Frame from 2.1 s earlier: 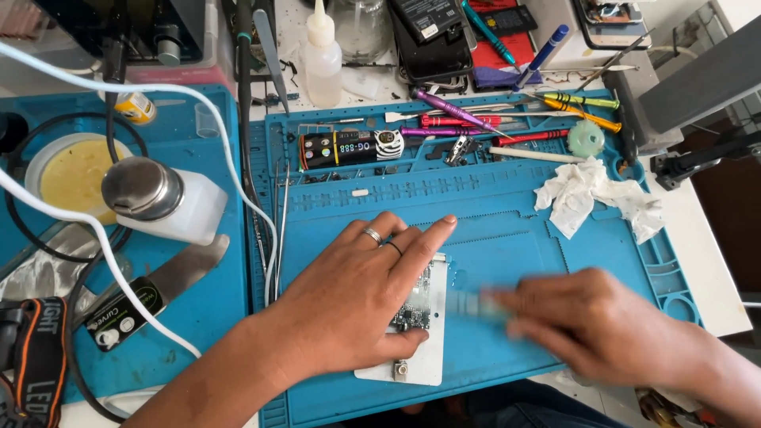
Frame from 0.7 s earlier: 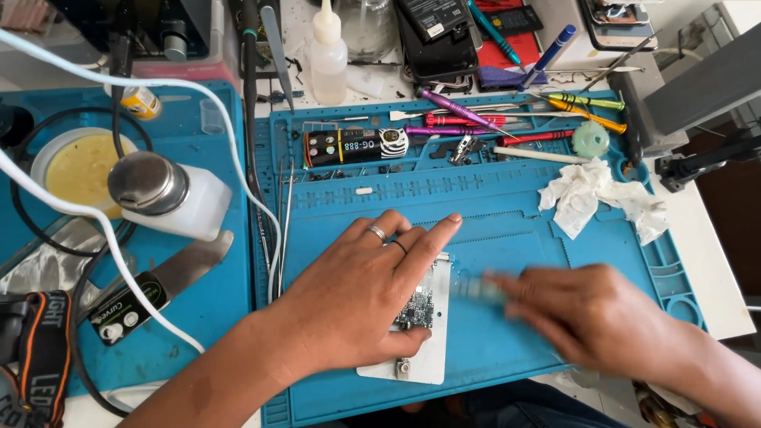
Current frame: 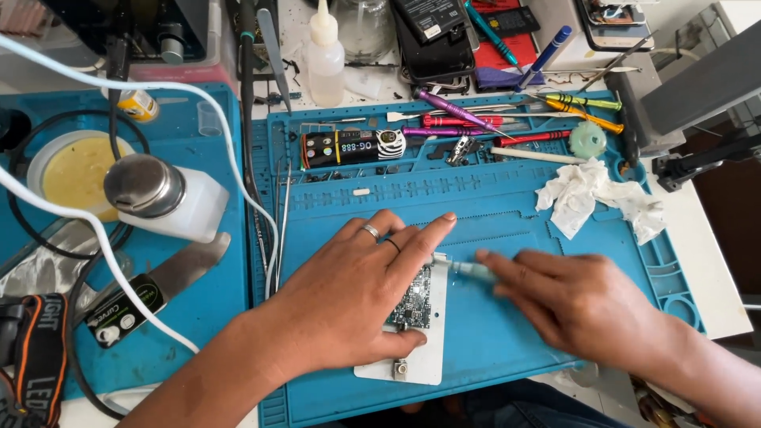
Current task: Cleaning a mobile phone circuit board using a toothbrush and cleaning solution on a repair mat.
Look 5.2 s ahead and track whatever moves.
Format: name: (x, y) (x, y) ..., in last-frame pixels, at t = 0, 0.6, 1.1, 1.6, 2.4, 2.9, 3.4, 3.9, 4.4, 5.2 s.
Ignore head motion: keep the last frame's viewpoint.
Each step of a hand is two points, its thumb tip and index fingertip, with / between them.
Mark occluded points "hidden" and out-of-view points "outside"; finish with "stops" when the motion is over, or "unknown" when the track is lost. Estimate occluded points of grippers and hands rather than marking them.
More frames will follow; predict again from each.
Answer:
green and white toothbrush: (477, 272) (473, 335) (473, 315) (474, 283) (480, 302) (482, 330) (485, 328) (482, 317) (485, 289) (483, 311)
right hand: (503, 312)/(473, 275) (505, 334)/(465, 297) (501, 320)/(467, 283) (499, 308)/(477, 276) (510, 328)/(477, 293) (513, 334)/(479, 302) (516, 332)/(482, 301) (521, 328)/(486, 289) (521, 313)/(490, 277) (516, 346)/(483, 312)

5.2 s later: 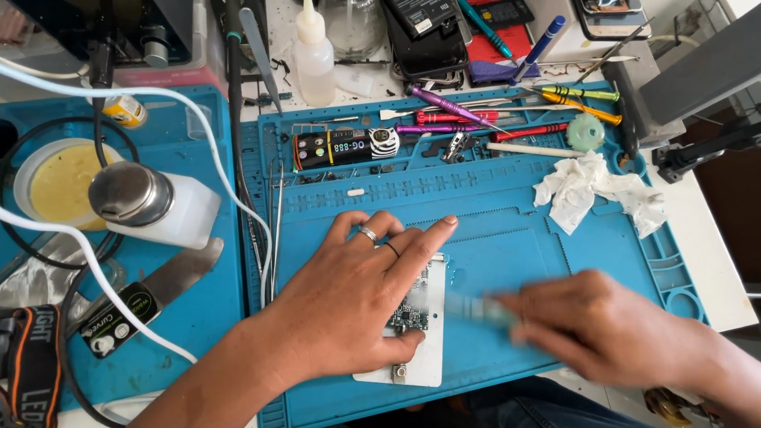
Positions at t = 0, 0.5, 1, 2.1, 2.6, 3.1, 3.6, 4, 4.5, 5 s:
green and white toothbrush: (482, 309) (480, 338) (471, 329) (470, 334) (471, 322) (475, 303) (474, 295) (470, 334) (474, 312) (485, 272)
right hand: (516, 344)/(482, 310) (509, 343)/(475, 310) (500, 333)/(476, 314) (495, 332)/(483, 319) (498, 328)/(465, 297) (503, 317)/(472, 285) (499, 315)/(468, 280) (495, 336)/(462, 305) (506, 319)/(475, 285) (514, 315)/(483, 280)

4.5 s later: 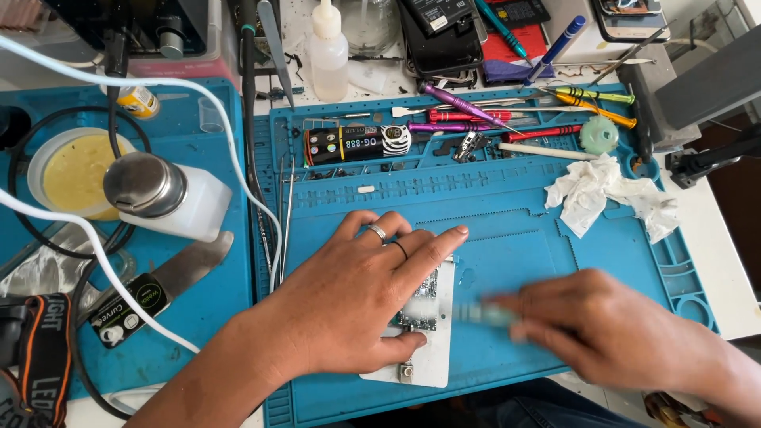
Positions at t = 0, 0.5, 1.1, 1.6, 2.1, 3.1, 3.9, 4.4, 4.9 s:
green and white toothbrush: (483, 314) (494, 275) (488, 328) (487, 282) (484, 272) (481, 313) (481, 310) (465, 314) (464, 323)
right hand: (515, 322)/(484, 288) (523, 318)/(492, 282) (523, 332)/(486, 298) (519, 313)/(491, 278) (504, 315)/(474, 276) (504, 331)/(475, 302) (506, 327)/(473, 289) (491, 321)/(488, 292) (495, 327)/(494, 309)

